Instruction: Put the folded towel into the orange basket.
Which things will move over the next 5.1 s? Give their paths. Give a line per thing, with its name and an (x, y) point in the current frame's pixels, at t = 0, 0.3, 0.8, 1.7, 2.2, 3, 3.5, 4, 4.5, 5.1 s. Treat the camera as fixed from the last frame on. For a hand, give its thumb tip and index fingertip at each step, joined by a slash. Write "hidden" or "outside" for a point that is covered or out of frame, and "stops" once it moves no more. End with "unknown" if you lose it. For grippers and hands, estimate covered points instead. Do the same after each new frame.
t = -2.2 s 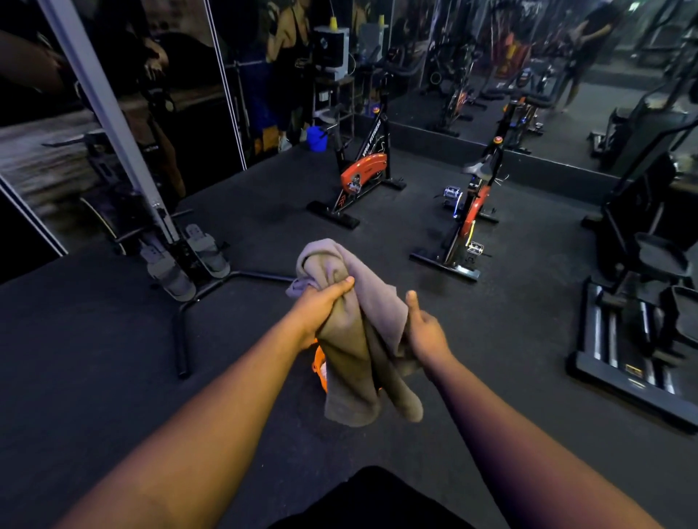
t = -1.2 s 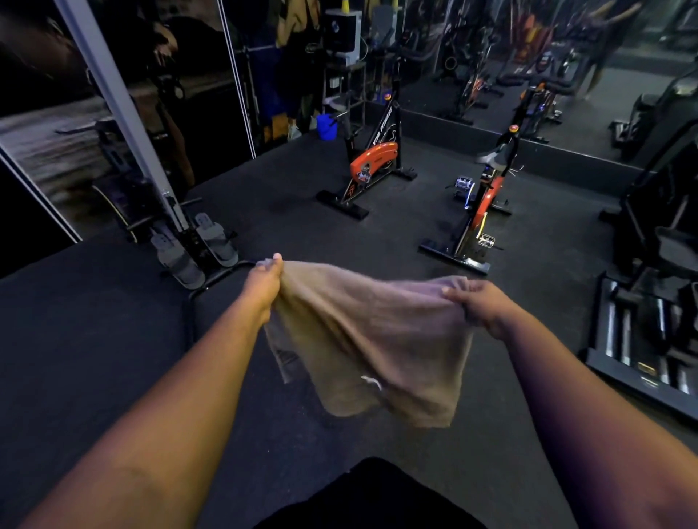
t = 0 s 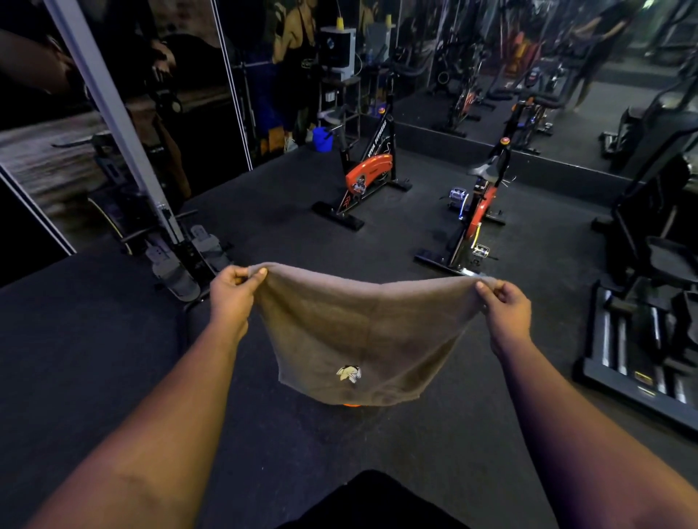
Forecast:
gray-brown towel: (363, 338) (360, 345) (362, 385) (357, 366) (332, 334) (350, 315) (359, 333) (360, 329) (361, 349) (366, 332)
left hand: (263, 273)/(255, 277) (261, 292)/(248, 293) (346, 302)/(345, 310) (356, 304)/(357, 296) (309, 259)/(314, 255) (294, 248)/(300, 250) (306, 255)/(309, 262) (291, 267)/(296, 266) (326, 278)/(327, 275) (352, 275)/(350, 254)
right hand: (477, 287)/(480, 290) (460, 310)/(470, 304) (381, 315)/(387, 320) (387, 321)/(378, 304) (385, 344)/(392, 323) (417, 270)/(425, 263) (417, 271)/(422, 271) (422, 271)/(426, 272) (398, 286)/(403, 293) (385, 280)/(381, 268)

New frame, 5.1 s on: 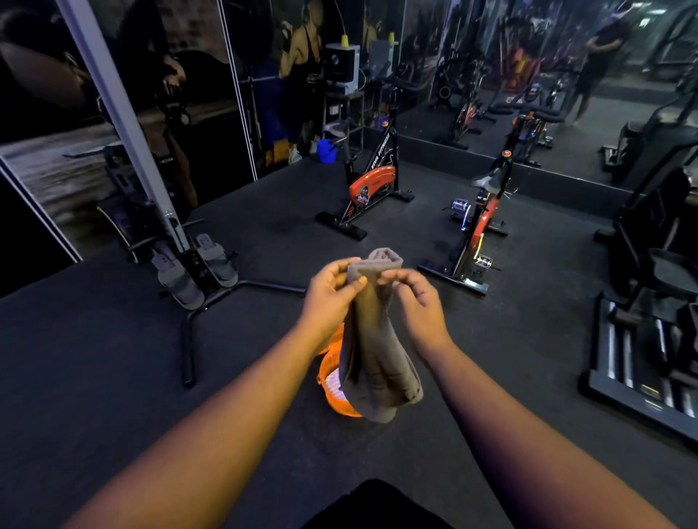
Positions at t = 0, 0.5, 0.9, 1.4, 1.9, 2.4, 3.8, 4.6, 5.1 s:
gray-brown towel: (374, 338) (375, 319) (361, 351) (352, 338) (331, 312) (365, 321) (405, 299) (411, 322) (415, 293)
left hand: (361, 282)/(359, 261) (360, 286)/(353, 275) (361, 319)/(336, 293) (349, 329)/(344, 301) (327, 306)/(317, 305) (353, 291)/(347, 259) (334, 252)/(335, 265) (409, 244)/(412, 244) (403, 217)/(402, 216)
right hand: (392, 287)/(389, 275) (363, 308)/(371, 293) (353, 334)/(382, 291) (357, 331)/(357, 304) (362, 314)/(375, 318) (361, 278)/(367, 280) (442, 235)/(436, 245) (407, 280)/(400, 268) (399, 247)/(400, 251)

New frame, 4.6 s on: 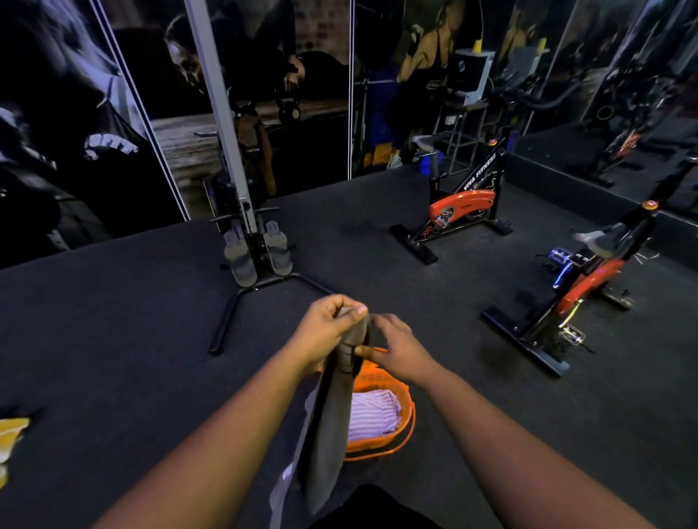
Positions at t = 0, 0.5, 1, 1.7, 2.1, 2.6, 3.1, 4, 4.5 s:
gray-brown towel: (330, 406) (336, 375) (339, 354) (353, 397) (352, 397) (327, 366) (323, 335) (334, 350) (347, 314)
left hand: (361, 308)/(362, 309) (349, 274)/(350, 273) (266, 267)/(267, 269) (345, 335)/(335, 300) (340, 340)/(341, 298) (312, 268)/(316, 244) (279, 252)/(287, 249) (345, 261)/(338, 261) (330, 227)/(323, 225)
right hand: (360, 348)/(362, 329) (343, 308)/(351, 313) (422, 318)/(422, 323) (357, 321)/(358, 318) (355, 317)/(347, 319) (354, 303)/(359, 302) (384, 275)/(400, 273) (367, 233)/(366, 226) (341, 297)/(341, 287)

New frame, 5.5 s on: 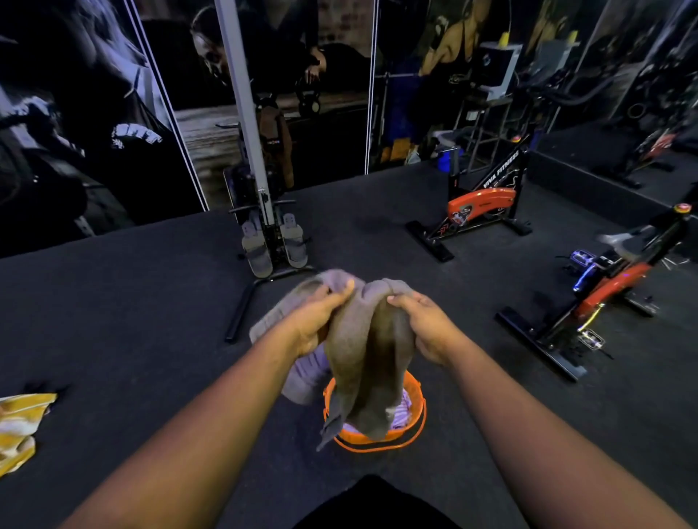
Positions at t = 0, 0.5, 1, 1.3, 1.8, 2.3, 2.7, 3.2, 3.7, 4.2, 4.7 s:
gray-brown towel: (354, 344) (365, 339) (362, 328) (364, 339) (364, 324) (360, 321) (359, 322) (368, 302) (382, 315) (364, 346) (365, 316)
left hand: (354, 285)/(355, 286) (336, 268)/(338, 274) (336, 274)/(331, 275) (332, 254)/(326, 263) (316, 246)/(303, 244) (319, 261)/(308, 239) (318, 255)/(311, 254) (316, 220)/(321, 233) (350, 237)/(359, 244) (340, 296)/(331, 298) (328, 292)/(308, 248)
right hand: (388, 301)/(377, 290) (403, 275)/(389, 276) (419, 256)/(411, 266) (402, 275)/(414, 282) (417, 264)/(407, 275) (418, 271)/(426, 249) (422, 265)/(423, 259) (431, 232)/(436, 242) (420, 296)/(409, 296) (421, 292)/(431, 293) (411, 285)/(415, 260)

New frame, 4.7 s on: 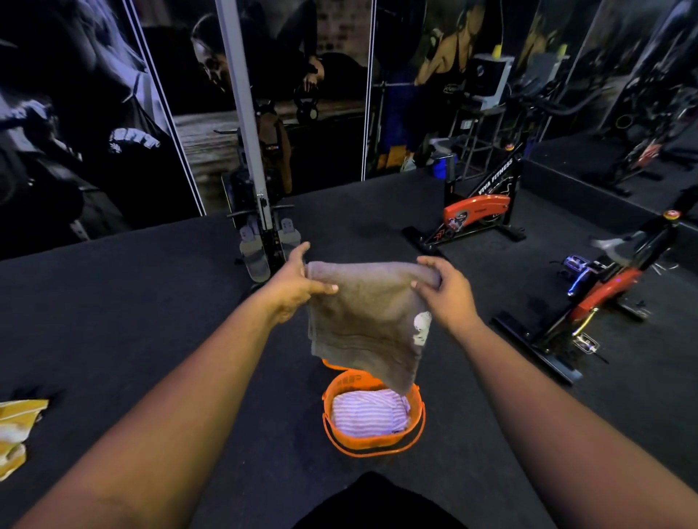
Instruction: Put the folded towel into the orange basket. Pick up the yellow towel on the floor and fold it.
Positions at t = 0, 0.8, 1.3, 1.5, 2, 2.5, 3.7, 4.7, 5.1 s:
gray-brown towel: (369, 316) (352, 313) (385, 337) (386, 360) (367, 370) (363, 404) (363, 374) hidden hidden
left hand: (334, 291)/(313, 249) (327, 299)/(324, 269) (353, 325)/(355, 325) (358, 355)/(359, 355) (348, 386)/(353, 377) (362, 422)/(352, 401) (365, 394)/(346, 382) (99, 442)/(45, 445) outside
right hand: (414, 285)/(419, 261) (399, 298)/(399, 291) (414, 325)/(406, 321) (413, 345)/(409, 346) (402, 380)/(392, 373) (376, 418)/(374, 405) (372, 384)/(373, 373) (116, 409)/(125, 379) outside

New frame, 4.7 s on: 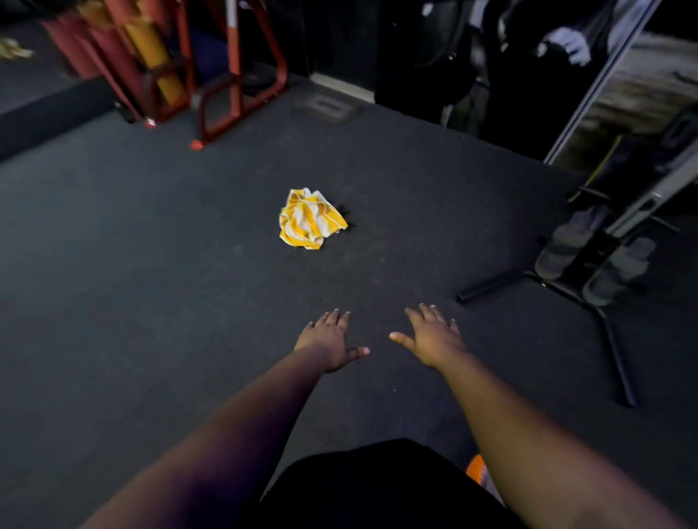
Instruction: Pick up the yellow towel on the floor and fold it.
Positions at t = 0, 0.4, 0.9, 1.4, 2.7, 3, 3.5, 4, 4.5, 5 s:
yellow and white striped towel: (309, 220) (309, 220) (309, 220) (309, 220) (309, 220) (310, 220) (310, 221) (300, 191) (299, 161) (307, 177)
left hand: (368, 347)/(345, 307) (316, 254)/(295, 228) (292, 184)/(272, 169) (270, 151)/(257, 143) (292, 218)/(284, 217) (292, 215)/(284, 214) (292, 217)/(284, 215) (289, 180)/(280, 179) (279, 143)/(281, 139) (293, 145)/(313, 136)
right hand: (392, 332)/(410, 308) (335, 241)/(350, 225) (307, 175)/(316, 166) (285, 144)/(296, 148) (315, 205)/(319, 204) (314, 202)/(317, 203) (315, 203)/(317, 204) (308, 178)/(310, 180) (305, 136)/(310, 140) (314, 149)/(321, 155)

